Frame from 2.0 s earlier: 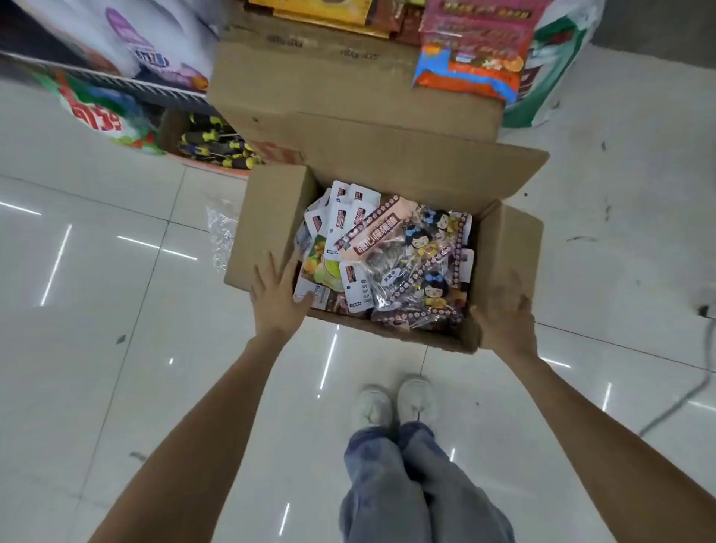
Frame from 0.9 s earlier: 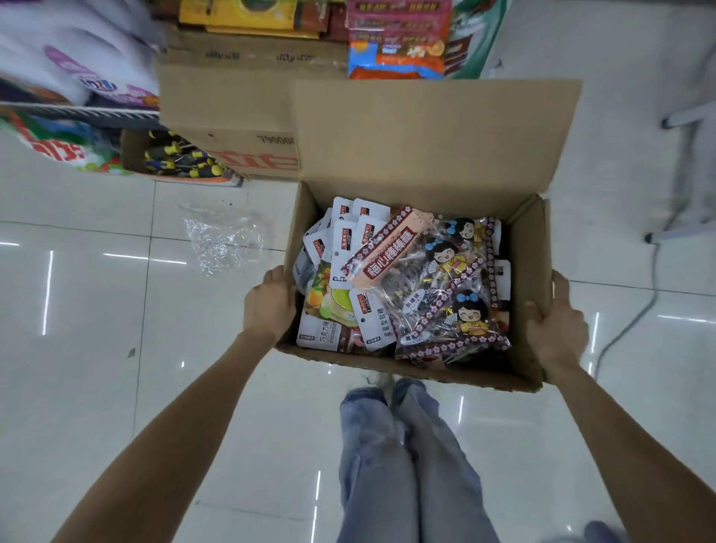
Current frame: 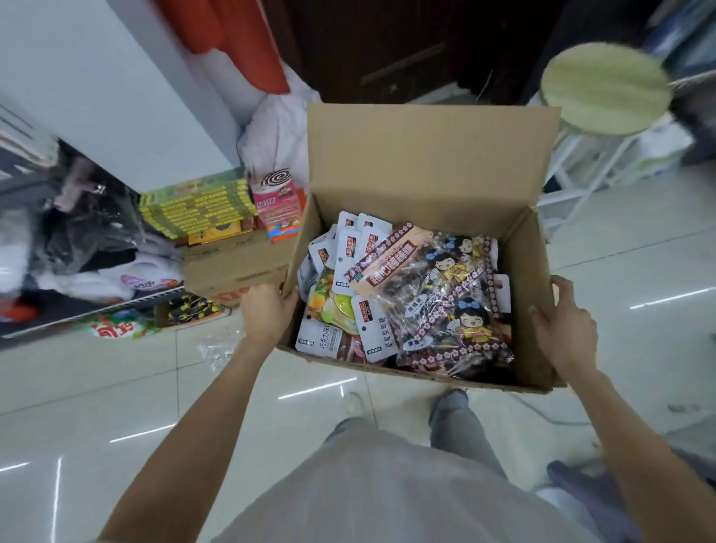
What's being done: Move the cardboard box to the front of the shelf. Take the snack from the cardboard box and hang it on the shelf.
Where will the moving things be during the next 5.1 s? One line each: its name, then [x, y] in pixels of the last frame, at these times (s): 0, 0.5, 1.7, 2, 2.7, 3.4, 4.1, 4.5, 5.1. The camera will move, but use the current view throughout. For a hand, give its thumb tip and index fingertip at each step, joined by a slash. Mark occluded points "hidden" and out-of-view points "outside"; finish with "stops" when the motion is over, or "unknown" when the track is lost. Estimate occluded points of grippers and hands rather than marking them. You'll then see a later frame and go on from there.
open cardboard box: [420, 286] [580, 160] outside outside outside outside stops
pink and maroon lollipop bag: [408, 274] [577, 151] outside outside outside outside outside outside outside
pink and maroon lollipop bag: [459, 336] [625, 215] [712, 10] outside outside outside outside outside outside
left hand: [292, 288]/[285, 288] [428, 169]/[418, 175] [551, 30]/outside [545, 12]/outside [590, 15]/outside outside outside outside outside
right hand: [537, 308]/[555, 284] outside outside outside outside outside outside outside outside

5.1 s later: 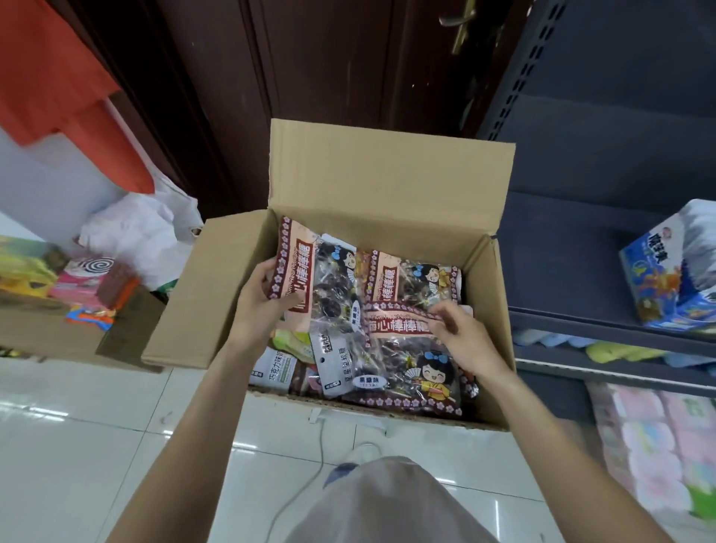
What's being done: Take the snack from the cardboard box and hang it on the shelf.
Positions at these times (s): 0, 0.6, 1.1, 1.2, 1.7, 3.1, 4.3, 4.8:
pink and maroon lollipop bag: [319, 280] [660, 244] outside outside outside outside outside outside
pink and maroon lollipop bag: [408, 360] outside outside outside outside outside outside outside
left hand: [302, 296]/[287, 262] [574, 214]/[607, 165] outside outside outside outside outside outside
right hand: [428, 323]/[422, 316] outside outside outside outside outside outside outside

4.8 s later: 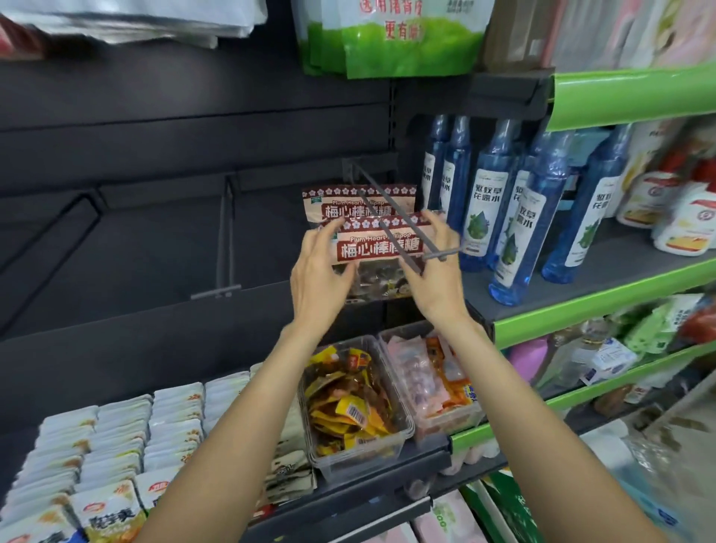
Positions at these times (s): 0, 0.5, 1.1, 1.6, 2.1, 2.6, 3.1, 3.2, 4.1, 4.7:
pink and maroon lollipop bag: [378, 257] [366, 228] [362, 220] stops
left hand: [356, 261]/[339, 218] [344, 247]/[329, 214] outside outside outside outside outside outside outside unknown
right hand: [406, 259]/[424, 213] [392, 269]/[398, 235] outside outside outside outside outside outside outside unknown

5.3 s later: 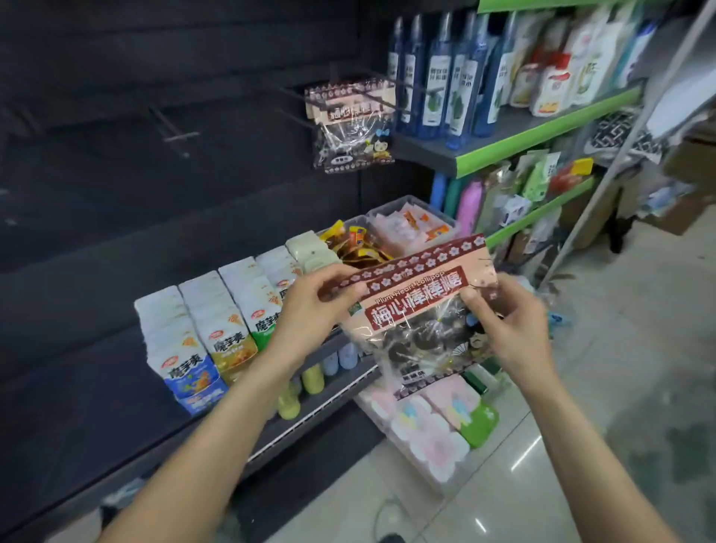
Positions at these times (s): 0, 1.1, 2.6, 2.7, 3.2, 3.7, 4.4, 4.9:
pink and maroon lollipop bag: [397, 286] [404, 134] [389, 94] [389, 94] [389, 94] [389, 94] hidden hidden
pink and maroon lollipop bag: [431, 319] [430, 179] [417, 170] [415, 171] [375, 139] [366, 133] stops
left hand: [365, 284]/[370, 276] [399, 111]/[393, 118] [411, 142]/[399, 109] [411, 142]/[399, 108] [364, 127]/[349, 101] [368, 143]/[353, 115] [144, 528]/[151, 510] outside
right hand: [462, 287]/[463, 281] [453, 140]/[452, 136] [443, 135]/[441, 111] [442, 137]/[440, 111] [384, 142]/[400, 105] [398, 159]/[399, 137] [236, 430]/[236, 426] outside

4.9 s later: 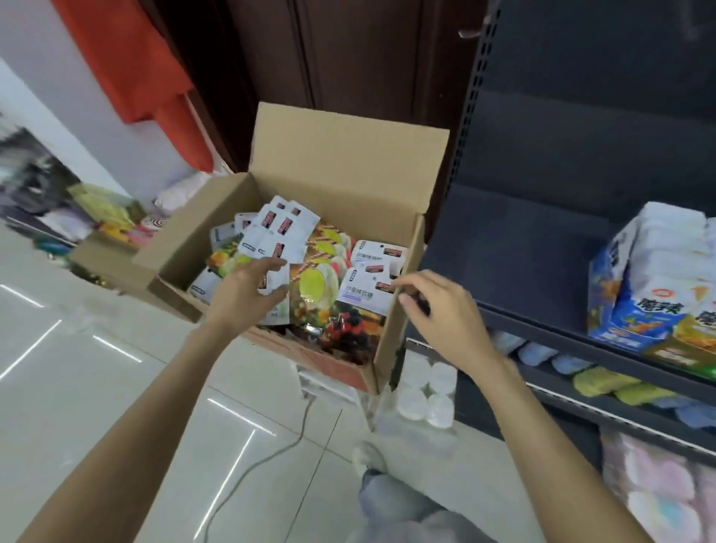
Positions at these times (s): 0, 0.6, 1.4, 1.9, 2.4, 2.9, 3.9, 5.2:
white and green gummy pouch: hidden [287, 289] [289, 275] [302, 216] [366, 200] outside outside hidden
white and green gummy pouch: hidden hidden [256, 208] [271, 160] [264, 161] outside outside hidden
white and green gummy pouch: hidden hidden [281, 225] [252, 181] [274, 180] [607, 439] outside outside
white and green gummy pouch: hidden hidden hidden hidden [300, 175] [506, 217] outside outside
left hand: [286, 287]/[284, 261] [259, 249]/[254, 216] [265, 236]/[267, 220] [244, 185]/[244, 178] [278, 154]/[273, 158] [693, 372]/[645, 386] outside outside
right hand: [403, 294]/[392, 287] [280, 278]/[296, 210] [300, 257]/[315, 230] [334, 209]/[341, 212] [404, 210]/[385, 210] outside outside outside

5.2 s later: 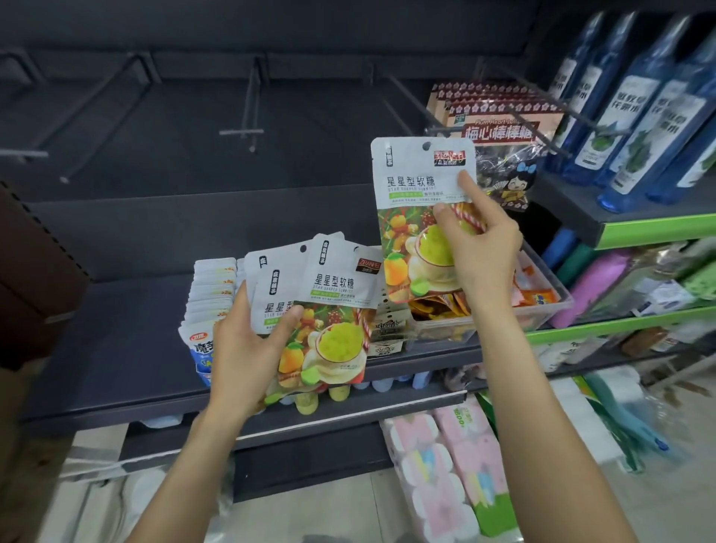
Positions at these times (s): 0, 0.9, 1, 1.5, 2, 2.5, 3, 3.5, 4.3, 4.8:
white and green gummy pouch: [425, 218] [379, 142] [379, 142] [379, 142] [379, 142] hidden hidden hidden hidden hidden
white and green gummy pouch: [336, 313] [367, 287] [392, 278] [418, 208] [392, 168] [378, 132] [378, 132] [378, 132] hidden hidden
white and green gummy pouch: [285, 308] [308, 292] [327, 303] [336, 295] [307, 316] [359, 297] [427, 261] [430, 254] [453, 260] [422, 219]
white and green gummy pouch: [257, 291] [275, 264] [281, 257] [288, 250] [295, 243] [332, 230] [406, 192] [418, 171] [384, 145] [388, 129]
left hand: [298, 306]/[282, 281] [322, 275]/[309, 255] [323, 273]/[314, 254] [335, 265]/[320, 242] [299, 277]/[290, 260] [353, 254]/[332, 233] [392, 168]/[395, 170] [401, 144]/[397, 154] [369, 123]/[350, 114] [413, 232]/[405, 172]
right hand: [440, 205]/[462, 174] [369, 271]/[391, 250] [397, 256]/[425, 234] [426, 187]/[441, 148] [399, 156]/[408, 137] [364, 266]/[380, 243] [446, 228]/[461, 207] [448, 217]/[460, 202] [478, 225]/[511, 203] [444, 182]/[478, 155]

